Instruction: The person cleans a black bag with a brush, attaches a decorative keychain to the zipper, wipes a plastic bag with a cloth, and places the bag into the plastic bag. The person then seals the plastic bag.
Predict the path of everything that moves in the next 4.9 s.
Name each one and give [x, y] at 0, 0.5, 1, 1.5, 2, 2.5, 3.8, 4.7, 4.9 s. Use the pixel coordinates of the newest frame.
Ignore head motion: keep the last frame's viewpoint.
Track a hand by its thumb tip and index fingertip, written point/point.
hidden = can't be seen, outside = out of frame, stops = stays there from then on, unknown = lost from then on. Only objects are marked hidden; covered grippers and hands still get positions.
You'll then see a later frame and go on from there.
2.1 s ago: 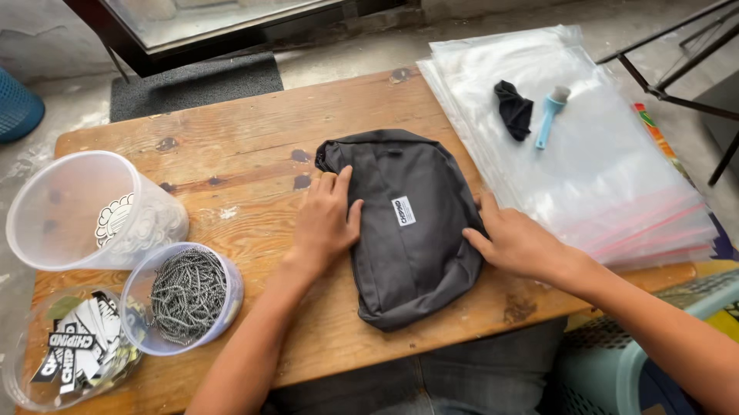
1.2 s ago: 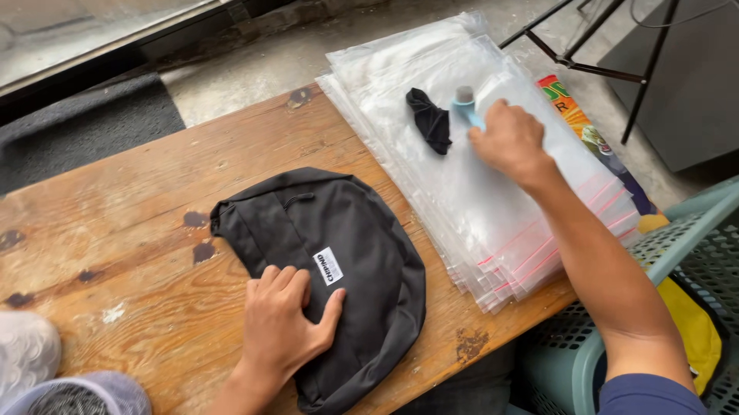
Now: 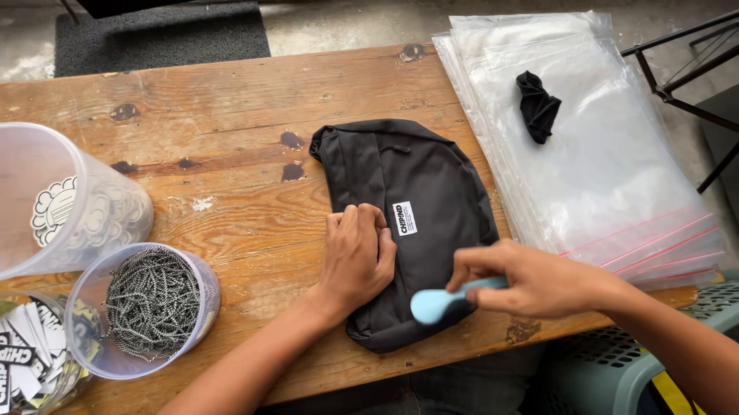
light blue brush: [455, 296] [447, 231] [456, 131] [501, 298] [413, 244] [388, 226] [456, 151] [544, 298] [560, 278]
left hand: [383, 233]/[382, 228] [392, 243]/[391, 225] [378, 239]/[384, 212] [382, 239]/[376, 203] [354, 230]/[342, 191] [350, 230]/[341, 191] [371, 227]/[372, 181] [411, 234]/[431, 206] [468, 231]/[506, 213]
right hand: [467, 287]/[466, 301] [463, 236]/[456, 235] [463, 147]/[455, 135] [524, 303]/[504, 304] [425, 252]/[420, 244] [402, 242]/[396, 231] [463, 162]/[455, 149] [558, 308]/[542, 291] [570, 287]/[555, 270]

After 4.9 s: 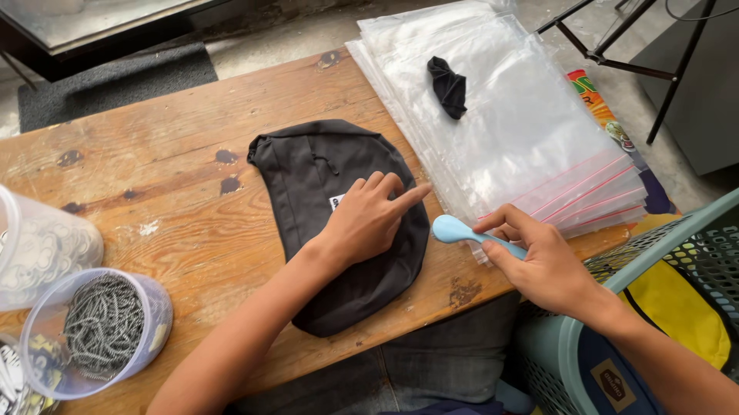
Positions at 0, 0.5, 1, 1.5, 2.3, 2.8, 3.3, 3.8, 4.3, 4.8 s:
black fabric waist bag: [343, 221] [343, 221] [343, 221] [343, 221] [343, 221] [343, 221] [343, 221] [343, 221] [348, 220] [335, 165]
light blue brush: [475, 236] [429, 178] [355, 117] [471, 282] [375, 185] [322, 170] [315, 160] [404, 198] [434, 207] [449, 73]
left hand: [396, 211]/[423, 188] [399, 205]/[403, 205] [397, 201]/[401, 203] [396, 209]/[409, 198] [335, 254]/[319, 204] [310, 247]/[303, 207] [314, 249]/[297, 225] [295, 259]/[303, 226] [271, 251]/[308, 229] [273, 210]/[265, 209]
right hand: [486, 243]/[471, 231] [437, 185]/[431, 175] [368, 120]/[361, 115] [484, 286]/[469, 281] [390, 196]/[380, 185] [336, 180]/[324, 167] [328, 167]/[317, 155] [422, 216]/[421, 198] [420, 206]/[437, 204] [419, 94]/[446, 101]

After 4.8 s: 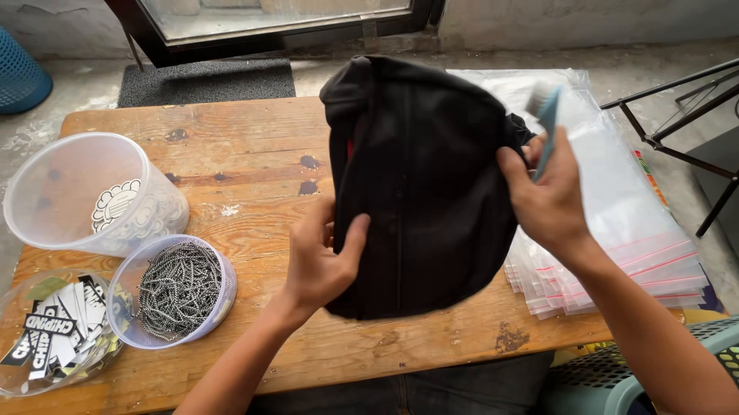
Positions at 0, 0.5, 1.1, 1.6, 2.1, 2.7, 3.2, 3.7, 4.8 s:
black fabric waist bag: [421, 190] [400, 241] [406, 248] stops
light blue brush: [545, 131] [445, 167] [367, 175] [410, 281] [393, 162] [476, 200] [449, 332] [412, 311] [426, 344]
left hand: [360, 218]/[354, 216] [353, 238]/[337, 212] [346, 234]/[347, 206] [342, 233]/[346, 200] [355, 239]/[361, 205] [357, 241]/[364, 208] [358, 242]/[366, 210] [361, 246]/[359, 202] [358, 243]/[360, 204]
right hand: [511, 144]/[536, 154] [440, 178]/[463, 169] [373, 184]/[374, 177] [423, 286]/[416, 284] [403, 171]/[401, 161] [482, 207]/[487, 203] [460, 338]/[453, 332] [423, 318]/[419, 312] [435, 341]/[428, 341]

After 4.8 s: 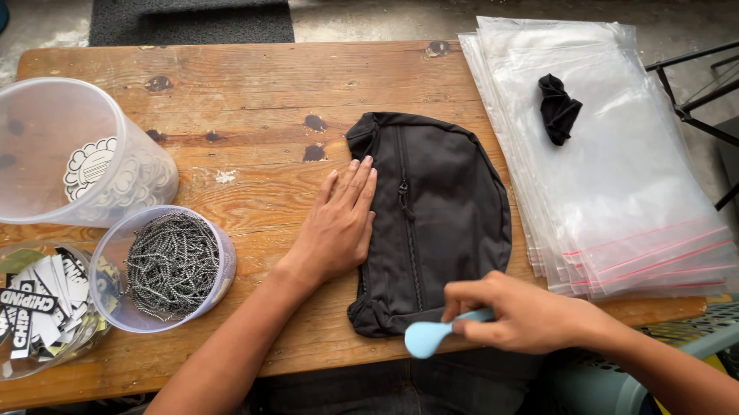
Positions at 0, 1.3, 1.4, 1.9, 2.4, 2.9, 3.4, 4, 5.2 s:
black fabric waist bag: [432, 221] [432, 221] [432, 221] [432, 221] [432, 221] [432, 221] [432, 221] [432, 221] [417, 231]
light blue brush: [446, 330] [495, 211] [497, 253] [439, 272] [413, 311] [522, 287] [492, 158] [444, 99] [532, 98]
left hand: [372, 216]/[376, 172] [407, 250]/[417, 195] [407, 249]/[417, 195] [395, 240]/[410, 194] [388, 240]/[407, 199] [391, 245]/[409, 199] [392, 247]/[412, 200] [395, 246]/[413, 197] [305, 185]/[313, 164]
right hand: [456, 328]/[448, 327] [506, 223]/[501, 214] [509, 267]/[499, 256] [441, 291]/[440, 271] [425, 314]/[423, 309] [538, 300]/[534, 292] [498, 170]/[501, 157] [449, 110]/[455, 102] [347, 207]/[377, 205]

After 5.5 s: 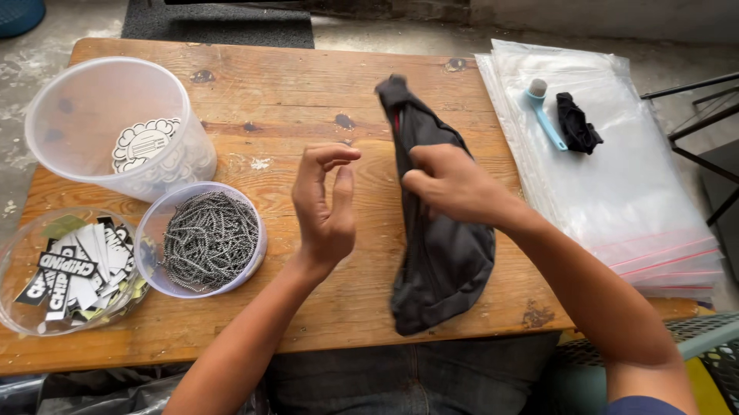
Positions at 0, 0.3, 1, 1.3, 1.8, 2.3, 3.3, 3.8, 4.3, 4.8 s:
black fabric waist bag: [441, 213] [498, 201] [434, 216] [437, 210] [428, 216] stops
short metal ball chain: hidden hidden hidden hidden hidden hidden [161, 235] [197, 140] [221, 76] [231, 147]
left hand: [341, 166]/[355, 156] [387, 201]/[393, 180] [440, 273]/[465, 246] [476, 302]/[516, 275] [477, 289]/[516, 273] [416, 284]/[442, 269] [54, 235]/[78, 223] [123, 208]/[117, 174] [132, 213]/[131, 171] [244, 188]/[100, 123]
right hand: [407, 178]/[417, 188] [520, 153]/[504, 151] [520, 279]/[520, 270] [510, 296]/[518, 278] [532, 278]/[533, 283] [498, 259]/[499, 251] [162, 227]/[150, 224] [80, 65]/[75, 60] [186, 158]/[175, 138] [189, 132]/[215, 139]

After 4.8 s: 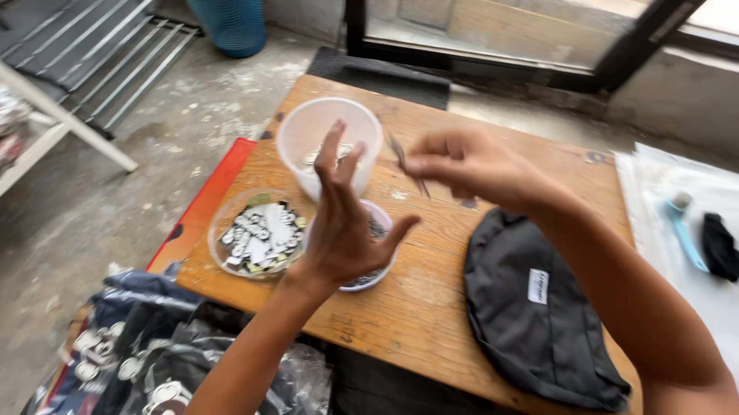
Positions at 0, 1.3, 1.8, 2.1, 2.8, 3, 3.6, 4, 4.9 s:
short metal ball chain: [418, 180] [617, 325] [620, 330] [616, 331] [613, 330] [611, 325] [611, 355] [607, 358] [635, 367]
skull-and-crossbones tag: [400, 156] [608, 327] [609, 329] [607, 331] [598, 324] [593, 324] [562, 342] [579, 355] [561, 330]
left hand: [422, 212]/[363, 146] [613, 350]/[649, 280] [615, 354]/[649, 283] [613, 355]/[647, 286] [590, 343]/[631, 281] [584, 343]/[626, 284] [547, 364]/[585, 307] [601, 378]/[634, 343] [625, 369]/[627, 368]
right hand: [401, 163]/[404, 170] [628, 325]/[634, 322] [628, 329]/[627, 322] [625, 329]/[621, 321] [617, 337]/[626, 316] [614, 329]/[616, 321] [637, 361]/[634, 357] [624, 363]/[621, 353] [639, 367]/[645, 350]

